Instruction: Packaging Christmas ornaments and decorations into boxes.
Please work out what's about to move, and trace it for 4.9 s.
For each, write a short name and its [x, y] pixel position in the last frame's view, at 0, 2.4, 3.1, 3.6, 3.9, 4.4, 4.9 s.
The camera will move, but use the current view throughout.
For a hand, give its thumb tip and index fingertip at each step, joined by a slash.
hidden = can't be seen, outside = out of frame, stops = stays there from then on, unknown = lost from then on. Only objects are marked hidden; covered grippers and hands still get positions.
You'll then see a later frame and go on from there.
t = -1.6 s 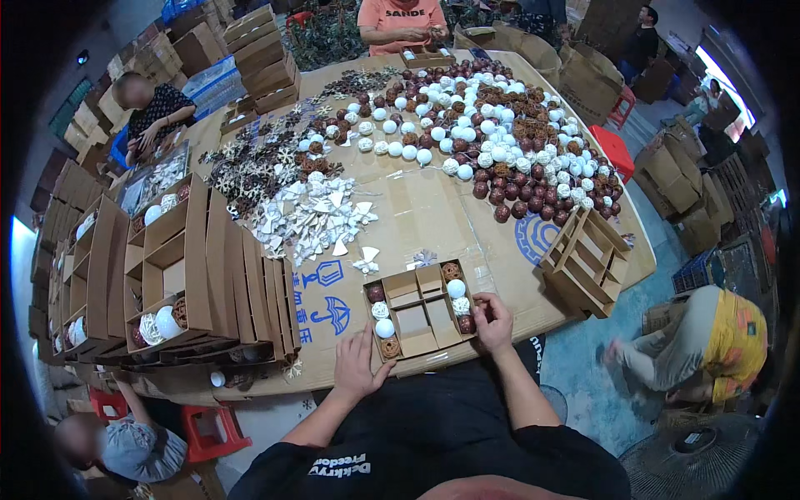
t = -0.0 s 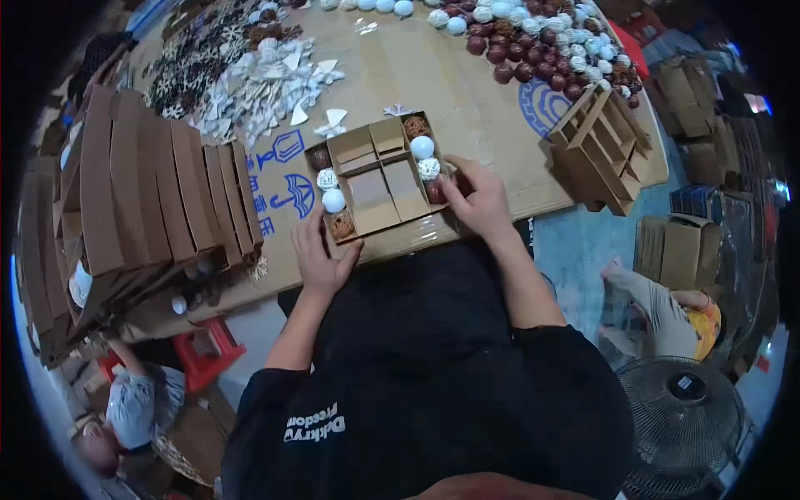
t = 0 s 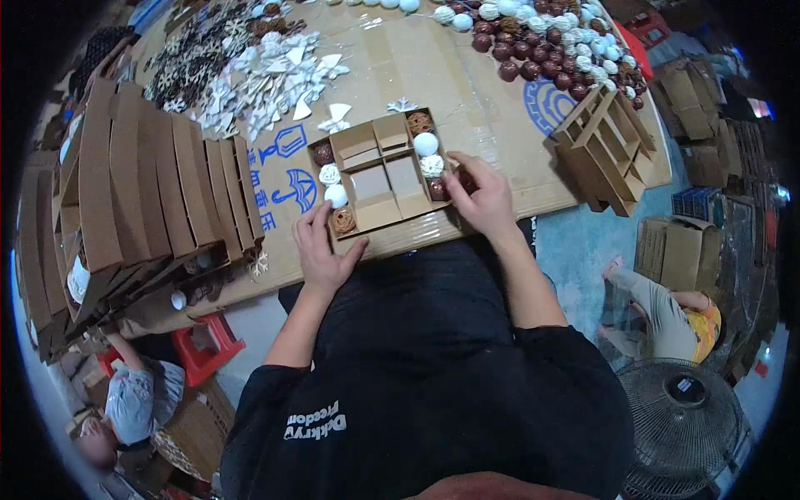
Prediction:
white wooden angel ornament: [335, 119] hidden [401, 76] stops
wooden snowflake ornament: [401, 106] [401, 106] [401, 106] [381, 77] [390, 177] [389, 192] [380, 209]
wooden snowflake ornament: [259, 264] [259, 264] [259, 264] [259, 264] [259, 264] [325, 245] [366, 232]
left hand: [362, 237]/[325, 204] [359, 233]/[337, 209] [358, 232]/[338, 209] [348, 241]/[328, 222] [263, 265]/[243, 265] [307, 239]/[306, 236] [335, 215]/[365, 213]

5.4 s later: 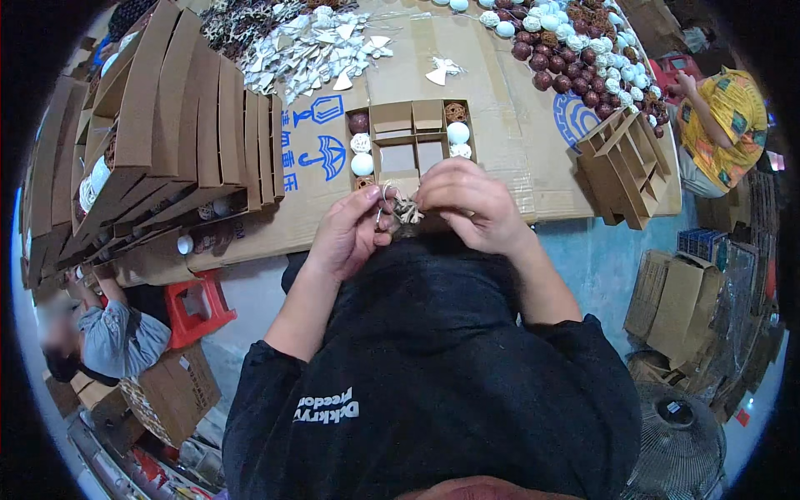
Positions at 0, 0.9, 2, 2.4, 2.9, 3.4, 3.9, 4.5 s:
wooden snowflake ornament: [408, 209] [409, 198] [390, 184] [387, 187] [383, 201] [379, 217] [375, 234] [347, 227]
wooden snowflake ornament: [401, 220] [400, 208] [377, 190] hidden hidden hidden hidden hidden
left hand: [374, 189]/[393, 191] [351, 183]/[369, 192] [328, 174]/[345, 175] [378, 205]/[387, 201] [374, 225]/[367, 209] [386, 229]/[361, 185] [407, 242]/[394, 197] [369, 220]/[362, 202]
right hand: [437, 211]/[426, 202] [440, 215]/[427, 206] [409, 219]/[399, 203] [396, 211]/[393, 174] [381, 218]/[372, 202] [382, 216]/[384, 213] [372, 201]/[372, 205] [363, 155]/[361, 160]

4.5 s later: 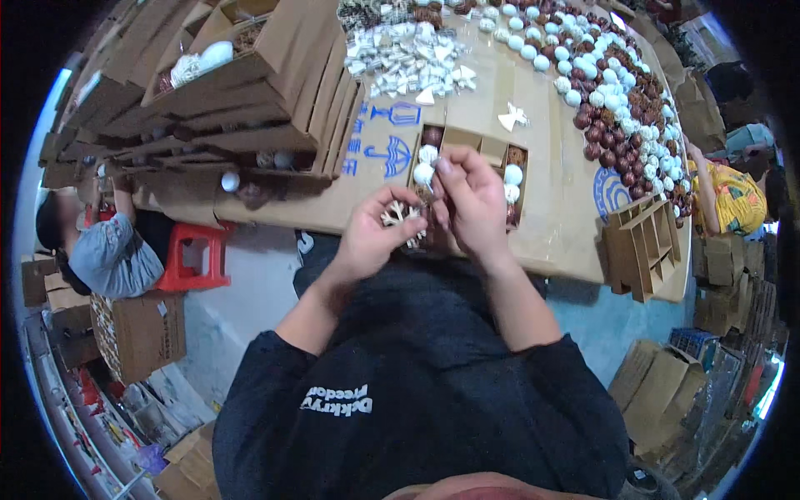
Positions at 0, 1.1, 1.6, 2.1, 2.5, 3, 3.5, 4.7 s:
wooden snowflake ornament: [402, 219] hidden [453, 223] hidden hidden hidden hidden [407, 244]
left hand: [423, 220]/[420, 203] [434, 193]/[453, 184] [450, 204]/[469, 222] [450, 201]/[466, 195] [443, 198]/[463, 194] [451, 205]/[476, 189] [135, 225]/[136, 229] [417, 219]/[460, 199]
right hand: [442, 160]/[437, 164] [460, 178]/[452, 179] [478, 181]/[476, 183] [475, 183]/[475, 182] [475, 187]/[472, 189] [478, 184]/[472, 188] [514, 175]/[506, 174] [459, 204]/[448, 205]

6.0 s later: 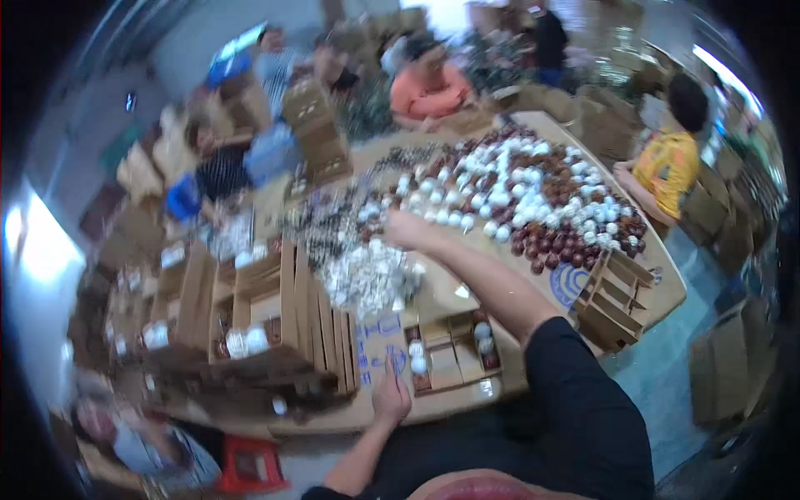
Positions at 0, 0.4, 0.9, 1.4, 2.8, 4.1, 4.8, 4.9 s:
left hand: [400, 380]/[386, 355] [396, 375]/[386, 352] [402, 372]/[398, 365] [400, 371]/[386, 349] [425, 367]/[390, 342] [408, 371]/[387, 345] [398, 379]/[381, 352] [398, 378]/[381, 352]
right hand: [393, 233]/[389, 225] [298, 191]/[298, 187] [271, 190]/[272, 189] [315, 222]/[316, 210] [503, 337]/[494, 327] [498, 336]/[498, 329] [382, 246]/[385, 237] [383, 240]/[385, 232]

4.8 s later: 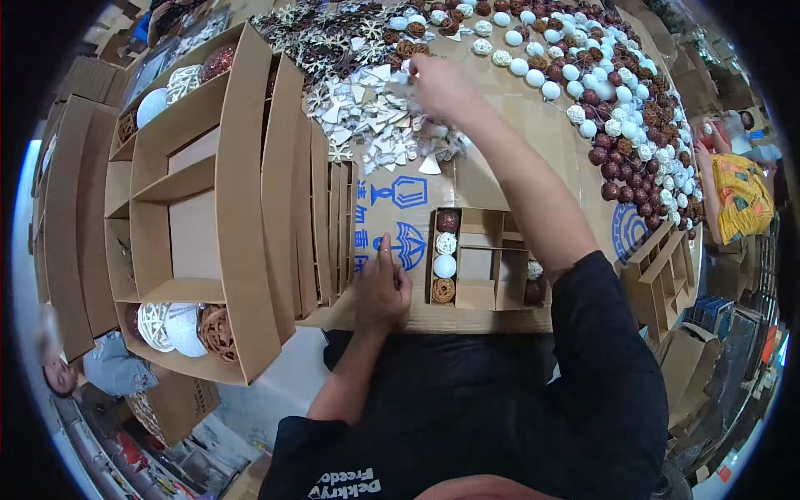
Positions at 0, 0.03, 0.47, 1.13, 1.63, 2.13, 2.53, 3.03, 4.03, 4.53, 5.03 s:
wooden snowflake ornament: hidden hidden hidden hidden hidden hidden hidden hidden hidden [392, 283] [418, 279]
bunch of wooden snowflake ornaments: hidden hidden hidden [335, 30] [440, 51] [518, 153] [485, 144] [467, 134] [493, 180] [494, 210] [471, 281]
left hand: [398, 271]/[383, 235] [398, 271]/[383, 235] [398, 269]/[378, 233] [399, 267]/[381, 231] [392, 260]/[366, 225] [391, 260]/[367, 227] [393, 261]/[365, 226] [393, 261]/[363, 226] [393, 259]/[363, 225] [413, 276]/[367, 237] [444, 276]/[419, 227]
right hand: [411, 80]/[417, 67] [415, 71]/[419, 60] [434, 75]/[430, 71] [331, 9]/[344, 12] [448, 61]/[455, 62] [548, 119]/[546, 119] [545, 122]/[538, 104] [478, 141]/[496, 116] [516, 132]/[523, 129] [496, 222]/[500, 210] [493, 274]/[493, 235]

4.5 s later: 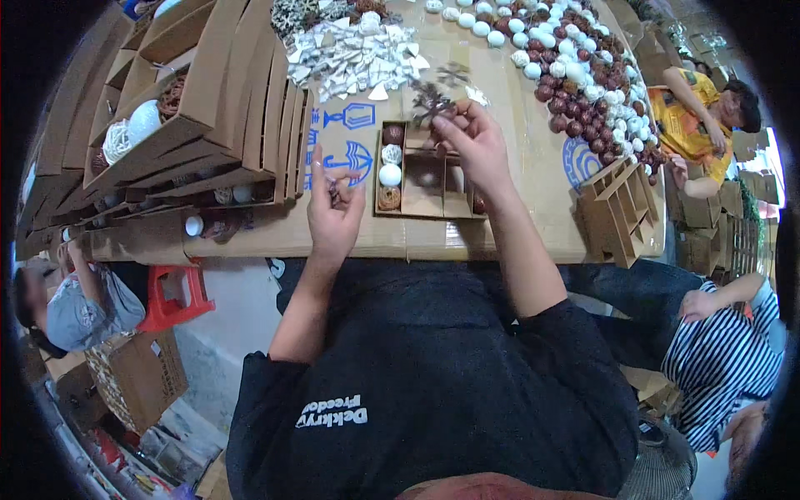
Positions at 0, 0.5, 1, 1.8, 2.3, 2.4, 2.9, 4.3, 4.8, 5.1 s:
wooden snowflake ornament: [339, 191] [363, 181] [350, 182] [387, 197] [371, 192] [376, 193] [374, 186] [374, 178] stops
bunch of wooden snowflake ornaments: [431, 104] [413, 171] [403, 167] [399, 189] [415, 186] [418, 181] [414, 184] [411, 174] [410, 178] [417, 186]
left hand: [360, 186]/[316, 146] [388, 176]/[365, 132] [378, 181]/[352, 137] [413, 208]/[388, 135] [403, 196]/[375, 141] [404, 196]/[381, 145] [404, 186]/[379, 138] [402, 170]/[382, 130] [400, 171]/[381, 131] [405, 179]/[394, 138]
right hand: [436, 121]/[440, 114] [434, 165]/[434, 136] [425, 161]/[425, 152] [411, 191]/[412, 177] [425, 184]/[431, 175] [427, 179]/[434, 171] [422, 181]/[426, 167] [429, 174]/[429, 167] [424, 190]/[423, 176] [429, 204]/[436, 196]

